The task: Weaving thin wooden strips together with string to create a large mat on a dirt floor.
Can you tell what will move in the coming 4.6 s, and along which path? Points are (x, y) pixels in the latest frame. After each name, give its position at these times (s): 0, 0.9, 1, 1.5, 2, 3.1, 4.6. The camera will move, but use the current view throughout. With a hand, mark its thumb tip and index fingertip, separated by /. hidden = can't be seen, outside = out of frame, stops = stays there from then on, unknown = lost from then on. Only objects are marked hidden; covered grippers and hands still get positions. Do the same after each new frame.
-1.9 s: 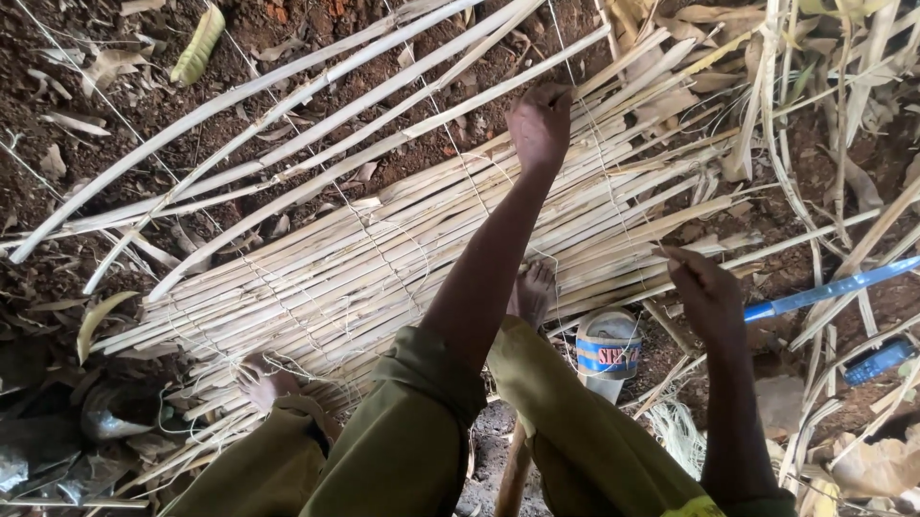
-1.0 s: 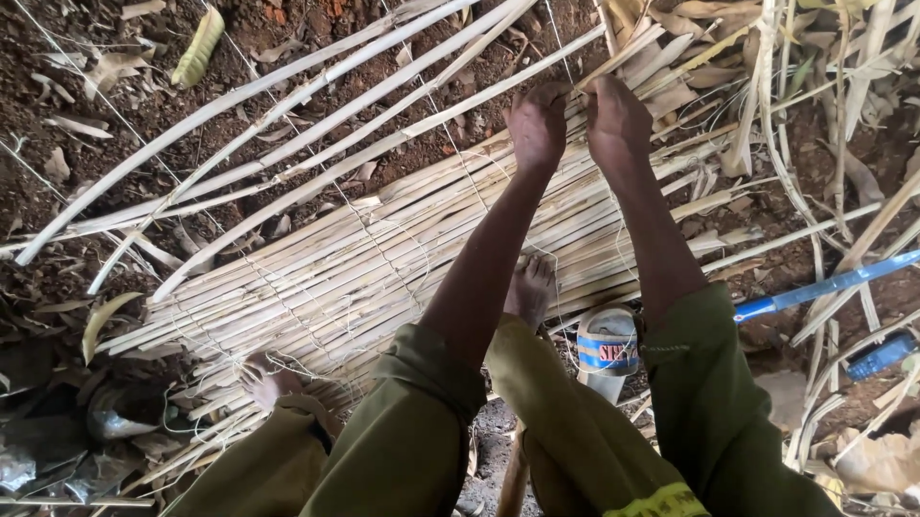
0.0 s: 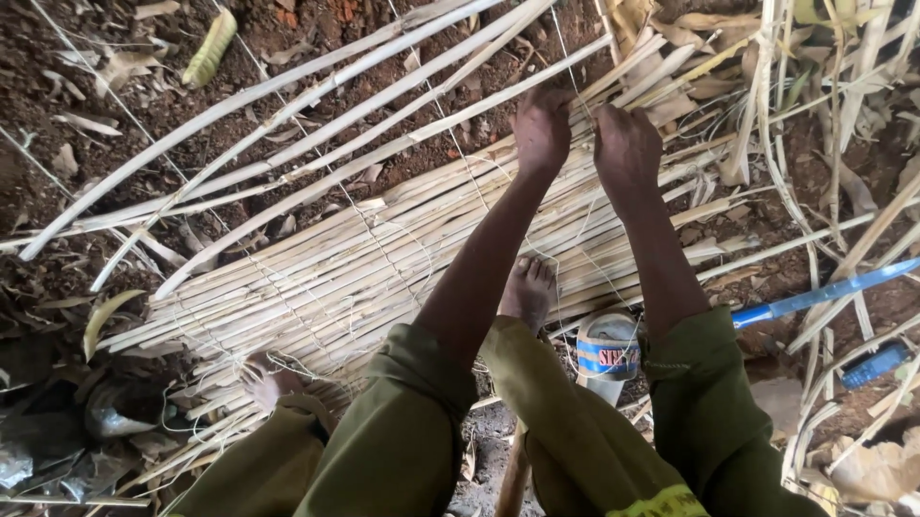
pale wooden strip: (371, 154) (389, 155) (387, 168) (339, 190) (351, 206) (322, 227) (241, 277)
long thin wooden strip: (322, 159) (322, 159) (322, 159) (322, 159) (322, 159) (322, 159) (331, 193)
thin white binding string: (589, 213) (589, 171) (589, 166) (589, 137) stops
left hand: (554, 97)/(571, 99) (160, 307)/(149, 289) (151, 308)/(135, 291) (195, 290)/(197, 279) (186, 285)/(186, 271) (197, 279)/(195, 265) (173, 254)/(175, 243)
right hand: (605, 111)/(597, 118) (466, 133)/(452, 121) (473, 129)/(447, 118) (445, 153)/(428, 152) (461, 141)/(446, 137) (447, 146)/(449, 143) (438, 133)/(424, 123)

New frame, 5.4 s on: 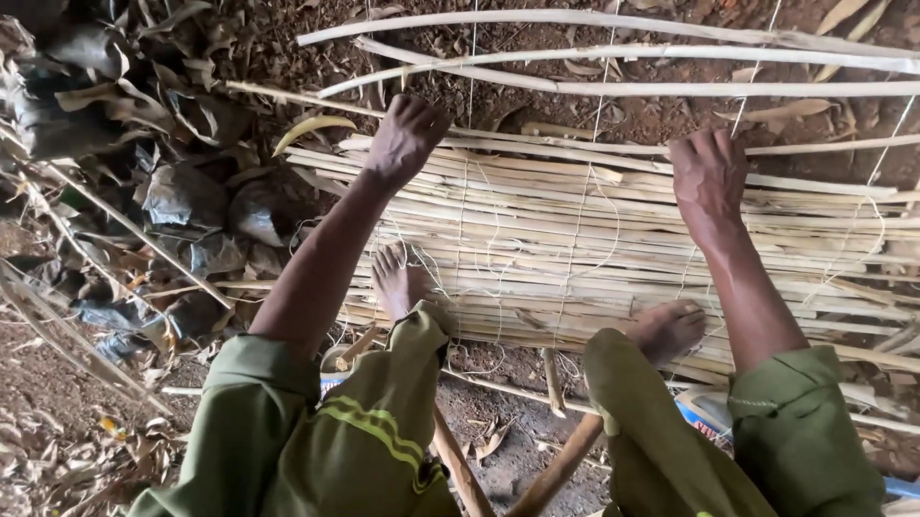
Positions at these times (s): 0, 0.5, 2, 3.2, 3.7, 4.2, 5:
pale wooden strip: (632, 89) (651, 96) (653, 152) (633, 153) stops
whitish curved wooden strip: (618, 52) (618, 52) (618, 52) (607, 120) (596, 120) (590, 122) (603, 126)
greyish curved wooden strip: (589, 17) (589, 17) (589, 17) (611, 32) (614, 81) (616, 38) (606, 92)
left hand: (439, 124)/(440, 128) (437, 98)/(441, 87) (451, 127)/(438, 110) (443, 32)/(444, 36) (470, 68)/(482, 72) (427, 49)/(430, 50) (450, 74)/(456, 74)
right hand: (680, 149)/(681, 153) (711, 114)/(720, 93) (683, 156)/(703, 144) (702, 130)/(705, 128) (703, 132)/(704, 128) (702, 137)/(702, 133) (696, 139)/(707, 127)

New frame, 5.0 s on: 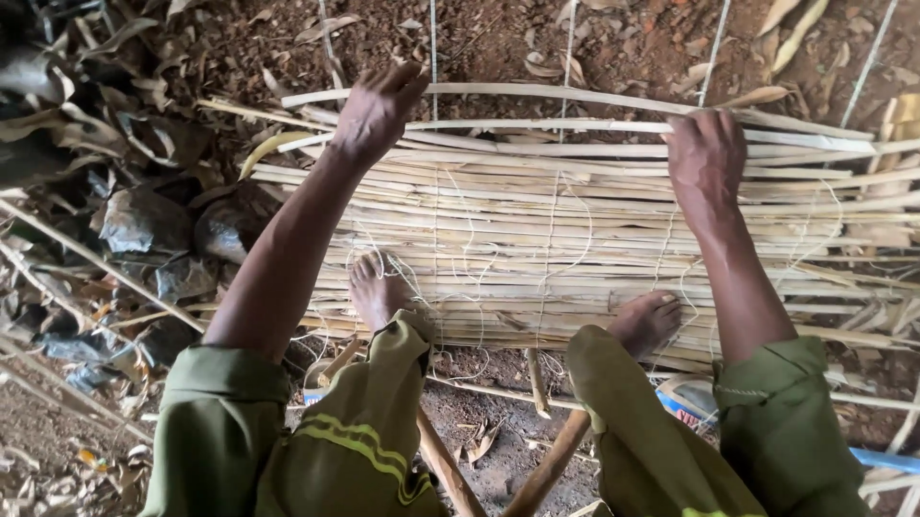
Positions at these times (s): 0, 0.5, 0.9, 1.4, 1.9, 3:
whitish curved wooden strip: (575, 125) (516, 132) stops
greyish curved wooden strip: (575, 93) (531, 102) stops
left hand: (418, 83)/(423, 83) (294, 191)/(296, 183) (328, 171)/(311, 161) (326, 165)/(331, 155) (325, 153)/(331, 168) (339, 145)/(329, 138)
right hand: (666, 134)/(676, 122) (540, 239)/(526, 220) (408, 195)/(410, 189) (392, 145)/(393, 153) (394, 158)/(391, 157) (380, 162)/(386, 168)

